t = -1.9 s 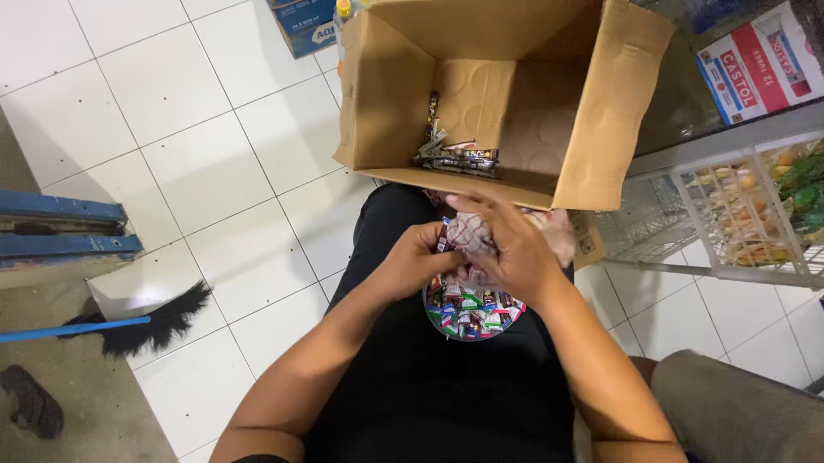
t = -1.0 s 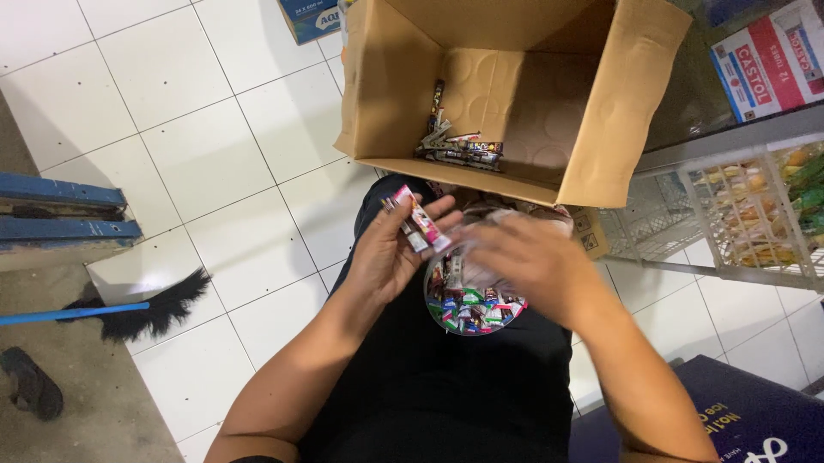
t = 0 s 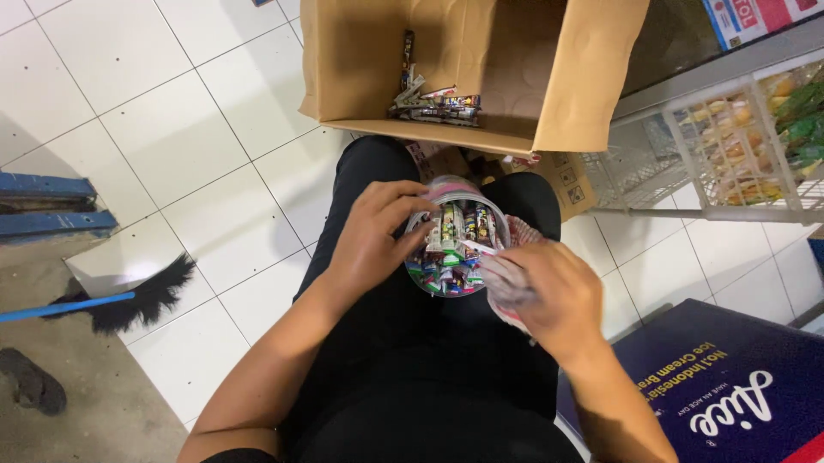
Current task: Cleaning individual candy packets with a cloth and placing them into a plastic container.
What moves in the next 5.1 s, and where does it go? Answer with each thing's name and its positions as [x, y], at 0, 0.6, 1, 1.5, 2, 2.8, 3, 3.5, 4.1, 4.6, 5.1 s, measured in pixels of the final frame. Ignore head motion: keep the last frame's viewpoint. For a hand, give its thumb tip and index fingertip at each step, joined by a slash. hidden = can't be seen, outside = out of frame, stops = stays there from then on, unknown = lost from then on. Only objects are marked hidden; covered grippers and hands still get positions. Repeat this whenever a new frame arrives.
red and white checkered cloth: [510, 273] [511, 254] [545, 279] [475, 290] [487, 327] [498, 312] [480, 313] [516, 286] [513, 287] [581, 225] [551, 183]
left hand: [432, 227]/[432, 207] [404, 254]/[416, 235] [412, 254]/[416, 243] [445, 270]/[450, 263] [455, 324]/[464, 300] [430, 252]/[426, 245] [435, 262]/[438, 250] [391, 229]/[399, 211] [397, 233]/[403, 216] [405, 234]/[411, 206] [415, 237]/[415, 204]
right hand: [508, 289]/[508, 254] [505, 232]/[524, 212] [542, 256]/[552, 239] [471, 302]/[453, 254] [461, 347]/[478, 296] [492, 329]/[489, 271] [476, 323]/[463, 286] [434, 263]/[426, 240] [436, 263]/[421, 231] [590, 141]/[648, 108] [581, 96]/[598, 88]

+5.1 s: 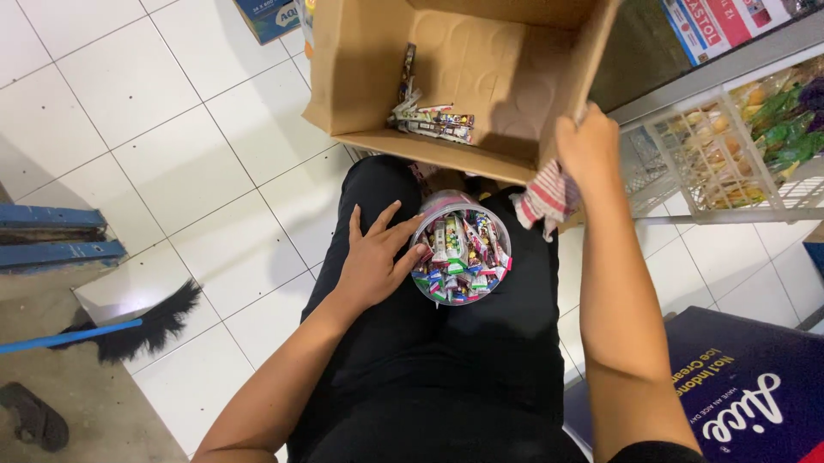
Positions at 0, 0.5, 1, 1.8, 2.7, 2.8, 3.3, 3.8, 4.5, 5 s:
red and white checkered cloth: [546, 197] [572, 239] [576, 234] [552, 218] [527, 182] [525, 181] [524, 187] [534, 190] [621, 240] [550, 309]
open cardboard box: [463, 77] [520, 94] [511, 93] [457, 82] [421, 63] [420, 63] [430, 64] [431, 71] [421, 56] [421, 56]
pink and white candy packet: hidden hidden hidden hidden hidden hidden hidden hidden [397, 88] [535, 311]
left hand: [423, 249]/[421, 218] [422, 246]/[420, 218] [406, 212]/[407, 199] [406, 174]/[405, 168] [388, 161]/[374, 137] [390, 166]/[376, 139] [379, 129]/[377, 131] [399, 103]/[388, 70] [390, 71]/[393, 71] [526, 317]/[535, 304]
right hand: [568, 117]/[582, 109] [616, 183]/[637, 162] [605, 174]/[626, 151] [555, 169]/[574, 160] [518, 137]/[548, 124] [519, 140]/[551, 118] [534, 144]/[546, 140] [537, 152]/[570, 131] [647, 223]/[661, 208] [531, 336]/[529, 276]

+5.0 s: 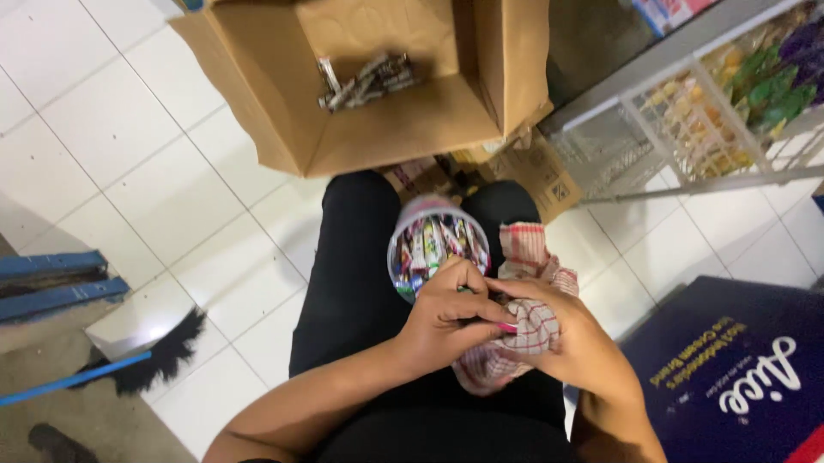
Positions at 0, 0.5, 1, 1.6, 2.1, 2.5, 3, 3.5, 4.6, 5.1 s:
red and white checkered cloth: [525, 322] [531, 338] [544, 335] [539, 334] [537, 334] [533, 331] [515, 284] [520, 281] [536, 270] [514, 294]
pink and white candy packet: [507, 328] [487, 379] [401, 260] [420, 253] hidden hidden hidden hidden hidden hidden
white candy packet: hidden hidden hidden hidden hidden hidden hidden hidden [432, 203] [484, 278]
left hand: [499, 335]/[506, 320] [484, 396]/[490, 380] [394, 266]/[394, 246] [407, 279]/[412, 269] [417, 284]/[432, 249] [411, 278]/[427, 240] [376, 157]/[384, 133] [371, 97]/[373, 87] [423, 175]/[449, 176] [480, 261]/[493, 259]
right hand: [509, 351]/[501, 290] [512, 408]/[504, 379] [552, 328]/[554, 316] [537, 325]/[543, 310] [534, 324]/[540, 308] [526, 314]/[534, 293] [527, 224]/[534, 211] [529, 225]/[534, 214] [566, 222]/[560, 218] [481, 316]/[489, 282]

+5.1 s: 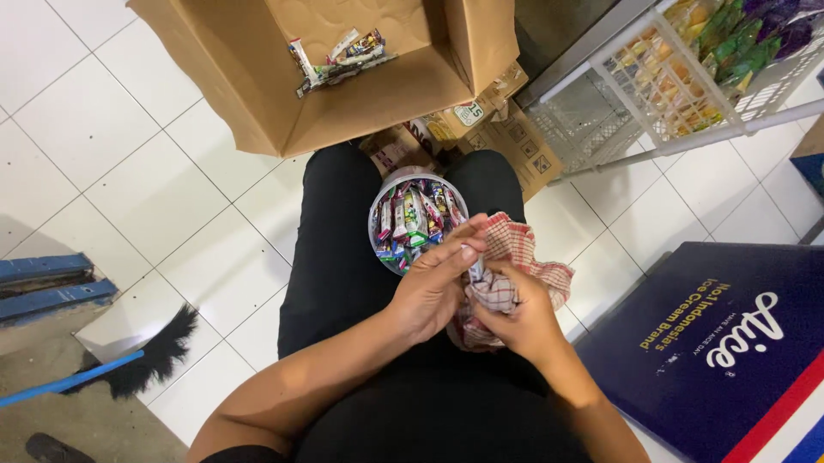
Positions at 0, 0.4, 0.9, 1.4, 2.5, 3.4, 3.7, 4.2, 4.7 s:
red and white checkered cloth: [505, 280] [513, 288] [527, 290] [527, 291] [527, 289] [506, 272] [507, 272] [496, 263] [504, 259]
white candy packet: [474, 266] [475, 279] [417, 213] hidden hidden hidden hidden hidden hidden
left hand: [468, 250]/[481, 248] [459, 282]/[468, 256] [420, 222]/[427, 199] [428, 223]/[448, 204] [434, 216]/[433, 207] [400, 178]/[394, 168] [333, 70]/[339, 55] [354, 77]/[355, 63] [331, 61]/[327, 34]
right hand: [474, 304]/[480, 270] [493, 301]/[501, 300] [538, 272]/[534, 267] [538, 270]/[537, 264] [532, 264]/[532, 257] [505, 208]/[508, 199] [509, 212]/[510, 205] [503, 210]/[502, 203] [543, 194]/[521, 188]

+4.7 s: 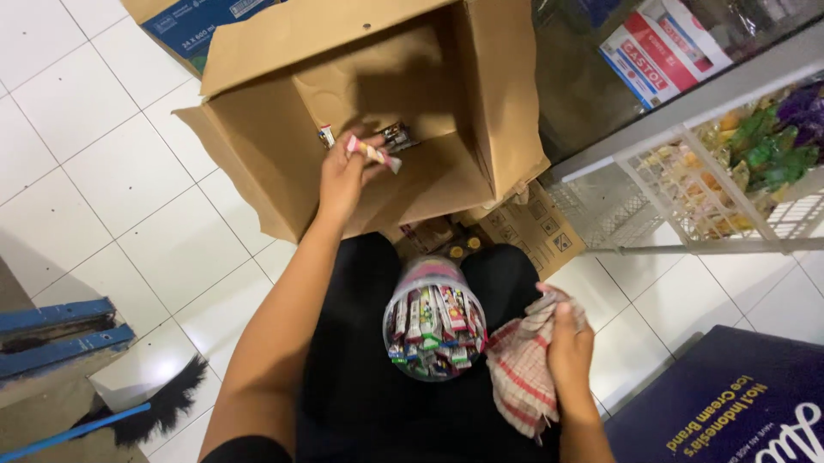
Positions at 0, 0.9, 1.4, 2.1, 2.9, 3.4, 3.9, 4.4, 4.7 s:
red and white checkered cloth: [523, 363] [527, 410] [528, 436] [557, 401] [545, 365] [551, 379] [529, 411] [551, 415] [547, 411]
pink and yellow candy packet: [373, 153] [492, 395] [473, 436] hidden hidden hidden hidden hidden hidden
dark candy packet: hidden hidden hidden hidden hidden [404, 214] [494, 423] [414, 336] hidden
left hand: [362, 152]/[361, 127] [482, 394]/[493, 386] [433, 430]/[438, 431] [426, 344]/[423, 342] [374, 161]/[373, 162] [373, 202]/[378, 200] [495, 426]/[494, 417] [427, 335]/[426, 327] [440, 325]/[440, 319]
right hand: [564, 301]/[542, 288] [515, 440]/[509, 389] [518, 451]/[510, 424] [567, 368]/[563, 358] [557, 303]/[557, 296] [578, 339]/[566, 314] [510, 452]/[501, 401] [573, 412]/[567, 386] [569, 409]/[568, 384]

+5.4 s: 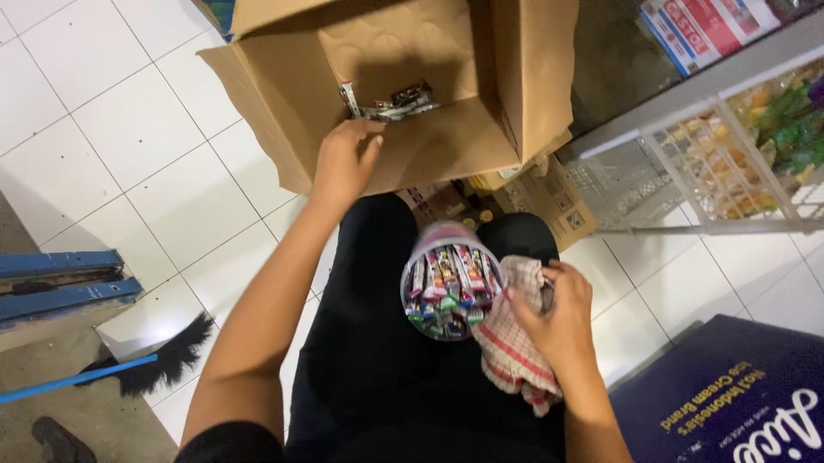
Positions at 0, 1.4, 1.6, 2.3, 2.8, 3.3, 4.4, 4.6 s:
red and white checkered cloth: [515, 337] [500, 328] [492, 354] [519, 371] [611, 366] [566, 291] [554, 282] [511, 314]
blue and white candy packet: hidden [451, 299] [446, 308] [454, 351] hidden hidden hidden hidden
left hand: [378, 140]/[381, 129] [476, 304]/[470, 296] [469, 317]/[463, 311] [419, 348]/[426, 340] [455, 277]/[451, 272] [375, 140]/[383, 127] [435, 210]/[433, 214] [506, 334]/[509, 314]
right hand: [515, 295]/[545, 273] [539, 291]/[524, 264] [477, 331]/[478, 304] [513, 413]/[503, 391] [643, 343]/[648, 332] [616, 250]/[628, 236] [564, 313]/[600, 252] [504, 343]/[516, 281]

